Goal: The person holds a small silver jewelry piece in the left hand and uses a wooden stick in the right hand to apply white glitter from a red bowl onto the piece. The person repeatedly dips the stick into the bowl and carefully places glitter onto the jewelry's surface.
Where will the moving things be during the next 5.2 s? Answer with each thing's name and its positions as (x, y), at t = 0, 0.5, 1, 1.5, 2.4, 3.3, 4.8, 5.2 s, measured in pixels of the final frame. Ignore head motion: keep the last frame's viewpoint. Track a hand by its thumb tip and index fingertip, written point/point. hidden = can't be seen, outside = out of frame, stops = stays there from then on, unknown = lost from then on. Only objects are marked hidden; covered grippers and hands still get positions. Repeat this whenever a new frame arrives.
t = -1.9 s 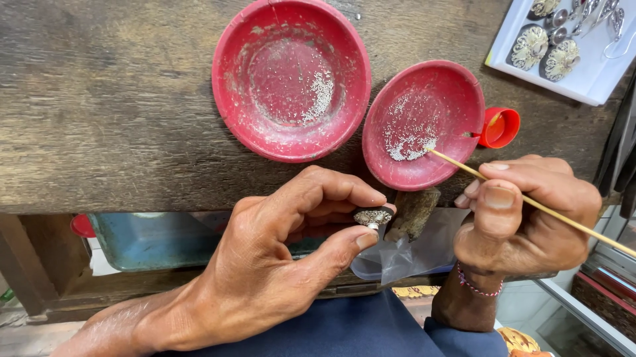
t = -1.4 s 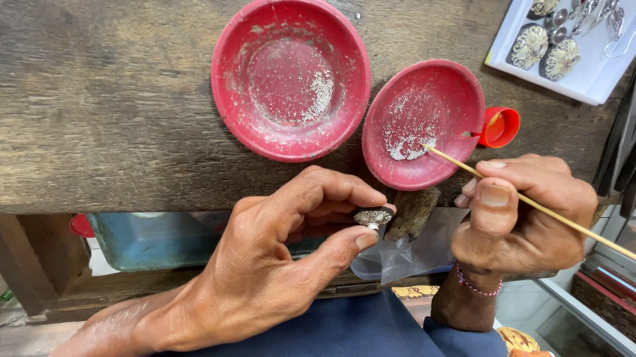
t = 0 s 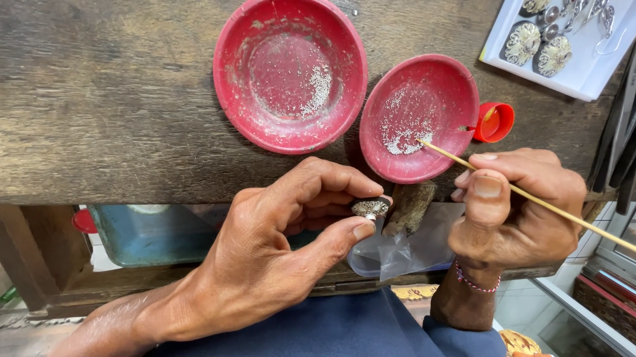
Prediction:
thin wooden stick: (526, 194) (526, 198) (500, 230) (503, 226) (501, 225) stops
left hand: (368, 228)/(375, 191) (368, 231)/(373, 195) (371, 237)/(370, 204) stops
right hand: (490, 165)/(479, 161) (504, 175)/(497, 171) (490, 222)/(476, 206) (482, 214)/(470, 200) (485, 220)/(463, 203) (483, 215)/(465, 201) (481, 214)/(458, 209) (479, 215)/(458, 211)

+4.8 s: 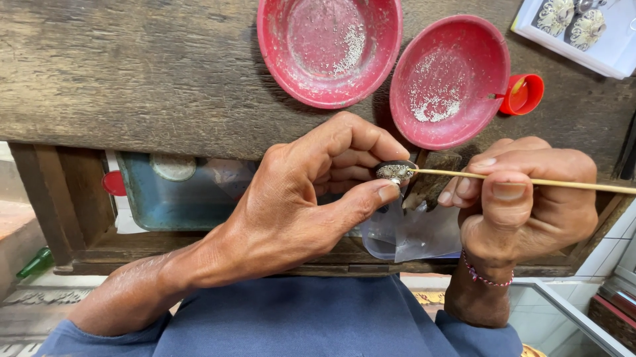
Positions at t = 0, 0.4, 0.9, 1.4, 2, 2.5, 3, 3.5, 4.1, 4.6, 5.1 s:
thin wooden stick: (524, 180) (523, 181) (523, 183) (523, 183) (537, 195) (528, 211) (524, 207) (523, 209) (521, 206) (537, 200) (594, 171)
right hand: (509, 168)/(482, 174) (507, 168)/(482, 175) (508, 171)/(479, 179) (509, 172)/(489, 176) (524, 186)/(511, 167) (499, 192)/(483, 177) (495, 190)/(479, 176) (495, 190)/(474, 181) (496, 189)/(480, 175) (525, 188)/(508, 170) (602, 164)/(574, 147)

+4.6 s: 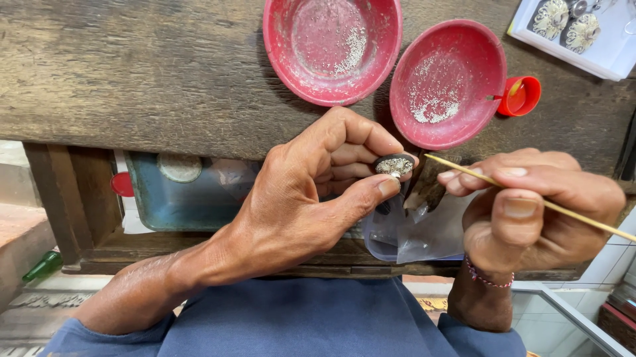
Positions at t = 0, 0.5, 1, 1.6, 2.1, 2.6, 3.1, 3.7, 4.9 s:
thin wooden stick: (533, 197) (589, 170) outside outside outside (588, 182) (533, 201) (530, 200) (526, 200)
right hand: (520, 185)/(504, 168) (595, 162)/(570, 146) (628, 133)/(603, 135) (599, 118)/(588, 115) (614, 120)/(600, 120) (600, 177)/(577, 166) (514, 188)/(501, 173) (506, 188)/(492, 173) (506, 186)/(466, 185)

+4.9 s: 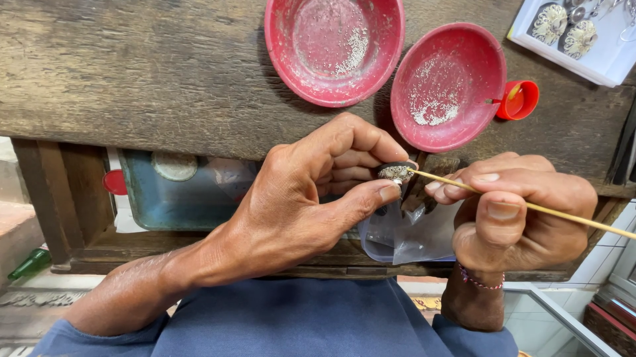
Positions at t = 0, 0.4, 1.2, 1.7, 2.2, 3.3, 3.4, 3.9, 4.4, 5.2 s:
thin wooden stick: (523, 204) (552, 184) (547, 157) (543, 156) (541, 157) (522, 210) stops
left hand: (397, 190)/(398, 160) (397, 189)/(398, 161) (393, 178)/(403, 151) (394, 179)/(402, 151) (394, 177)/(404, 151) (396, 185)/(396, 155) stops
right hand: (504, 191)/(464, 189) (538, 167)/(524, 159) (533, 128)/(523, 136) (528, 132)/(522, 141) (525, 130)/(521, 138) (495, 193)/(489, 178) (494, 190)/(488, 179) (492, 191)/(488, 181) (489, 191)/(483, 181) (489, 192)/(483, 184)

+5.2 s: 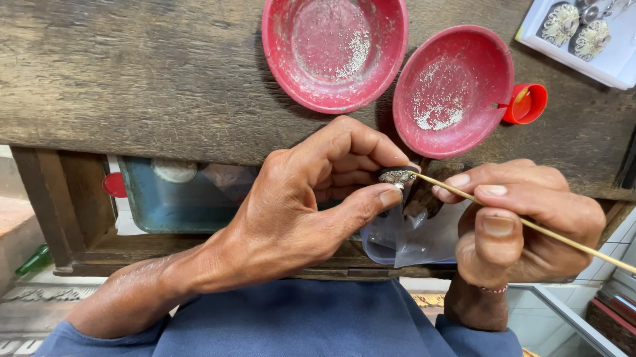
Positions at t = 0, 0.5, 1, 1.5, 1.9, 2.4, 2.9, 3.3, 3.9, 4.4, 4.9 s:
thin wooden stick: (525, 222) (525, 223) (524, 222) (522, 221) (523, 225) (522, 230) (521, 230) (519, 233) (505, 252) stops
right hand: (494, 200)/(488, 191) (496, 201)/(489, 192) (497, 200)/(488, 190) (496, 201)/(489, 193) (494, 205)/(489, 194) (490, 206)/(483, 197) (488, 207)/(482, 198) (487, 208)/(481, 199) (467, 222)/(468, 216) (475, 224)/(479, 217) (474, 224)/(480, 218)

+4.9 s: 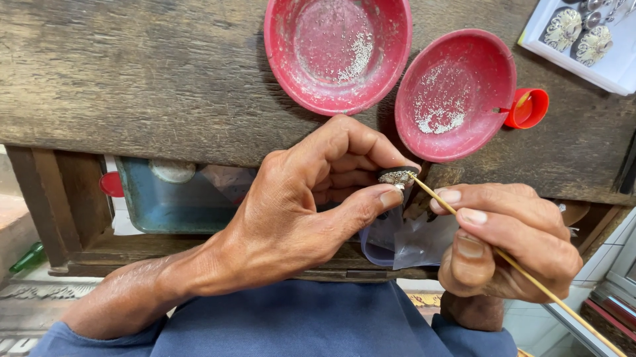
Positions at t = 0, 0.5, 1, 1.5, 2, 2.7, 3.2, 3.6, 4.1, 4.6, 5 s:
silver filigree jewelry piece on dark base: (397, 177) (399, 178) (400, 182) (403, 181) (403, 181) (405, 182) (405, 186) stops
thin wooden stick: (506, 258) (506, 258) (556, 239) outside outside outside (592, 201) (539, 217) (537, 218) (535, 215) (534, 213)
left hand: (397, 193)/(400, 167) (397, 195)/(398, 168) (400, 200)/(402, 173) (397, 201)/(400, 169) (397, 202)/(403, 169) (396, 204)/(405, 169) (403, 204)/(408, 175) (403, 209)/(412, 185) (401, 210)/(407, 182) stops
right hand: (475, 229)/(481, 223) (473, 230)/(479, 223) (539, 220)/(540, 206) (630, 141)/(610, 142) (611, 131)/(603, 131) (626, 136)/(612, 134) (602, 195)/(573, 179) (527, 207)/(510, 191) (524, 207)/(508, 191) (518, 203)/(502, 188) (518, 201)/(502, 186)

